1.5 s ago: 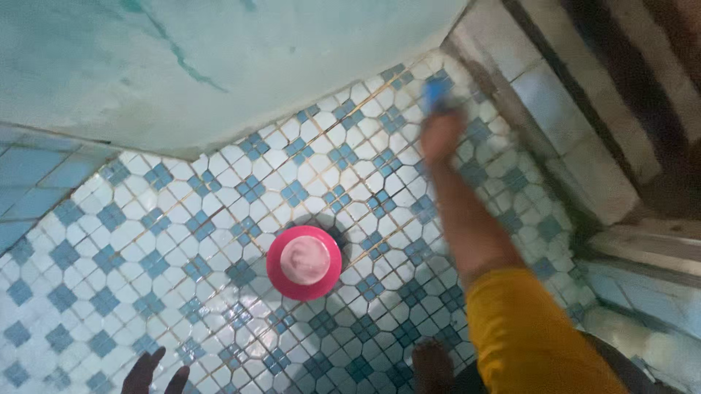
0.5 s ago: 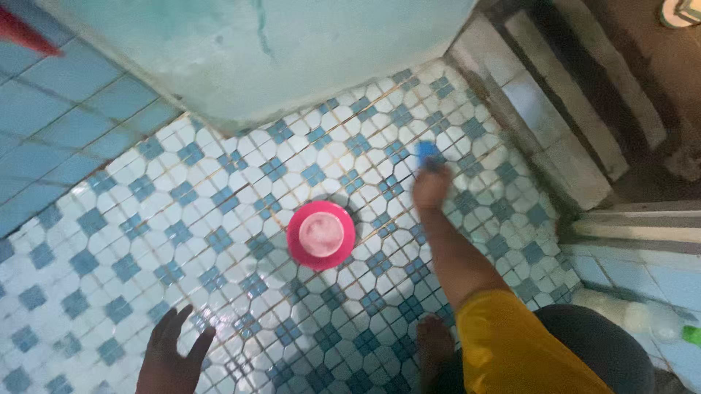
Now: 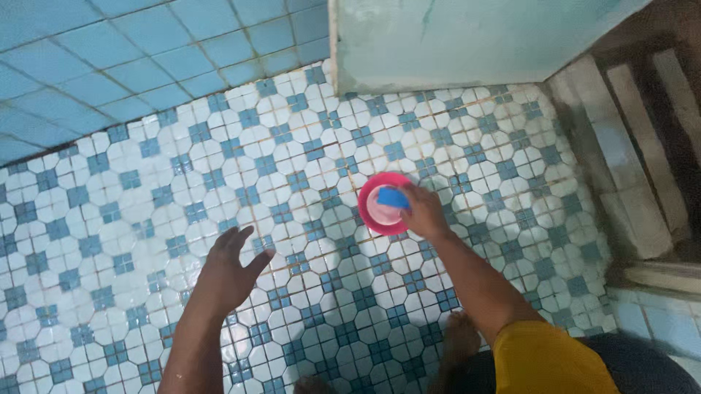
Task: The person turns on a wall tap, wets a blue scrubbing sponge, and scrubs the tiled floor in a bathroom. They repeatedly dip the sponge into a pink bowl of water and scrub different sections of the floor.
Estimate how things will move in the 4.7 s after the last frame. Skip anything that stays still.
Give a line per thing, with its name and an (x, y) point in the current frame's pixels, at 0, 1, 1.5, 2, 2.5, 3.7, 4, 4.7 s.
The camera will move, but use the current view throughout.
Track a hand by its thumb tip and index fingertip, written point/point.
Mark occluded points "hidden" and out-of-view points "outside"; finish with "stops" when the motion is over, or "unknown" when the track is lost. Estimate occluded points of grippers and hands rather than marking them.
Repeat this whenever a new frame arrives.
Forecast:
blue scrubbing sponge: (392, 198) (288, 231) (269, 196) (368, 120) (481, 124) (300, 81) (264, 106) (543, 174)
pink plastic bowl: (387, 204) (314, 220) (277, 225) (270, 235) stops
left hand: (271, 251)/(249, 227) (234, 237)/(208, 221) (194, 250)/(169, 237) (209, 289)/(187, 268) (204, 281)/(179, 259) (144, 376)/(119, 369) (146, 370)/(124, 364) (230, 307)/(213, 290)
right hand: (402, 208)/(402, 183) (302, 238)/(300, 226) (280, 207)/(279, 186) (375, 129)/(384, 130) (464, 137)/(478, 132) (293, 99)/(295, 90) (276, 117)/(273, 105) (535, 192)/(547, 187)

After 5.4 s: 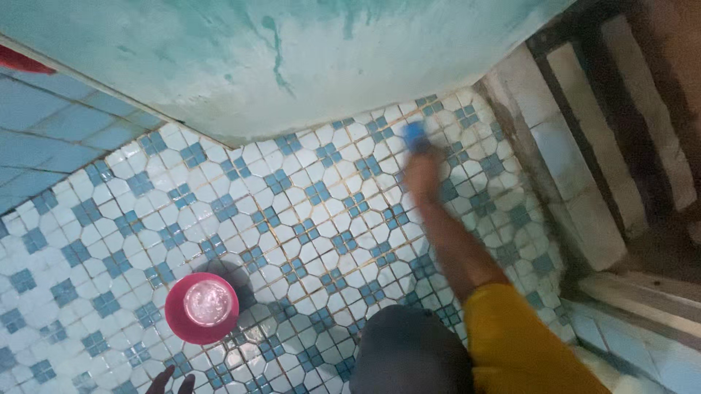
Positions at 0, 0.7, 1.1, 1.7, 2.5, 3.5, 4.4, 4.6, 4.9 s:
blue scrubbing sponge: (414, 136) (383, 145) (312, 221) (172, 285) (243, 318) (432, 229) (392, 255) (458, 209) (351, 252)
pink plastic bowl: (202, 309) (202, 309) (202, 309) (202, 309) (254, 315) (338, 298) stops
left hand: (200, 354)/(178, 340) (213, 355)/(193, 347) outside (152, 362)/(128, 350) (235, 253)/(222, 237) (291, 258)/(277, 239) (300, 256)/(284, 235) stops
right hand: (407, 167)/(410, 168) (393, 166)/(398, 162) (321, 219)/(321, 219) (190, 287)/(183, 275) (257, 321)/(254, 309) (431, 252)/(434, 245) (407, 270)/(409, 267) (450, 223)/(457, 222) (364, 253)/(370, 255)

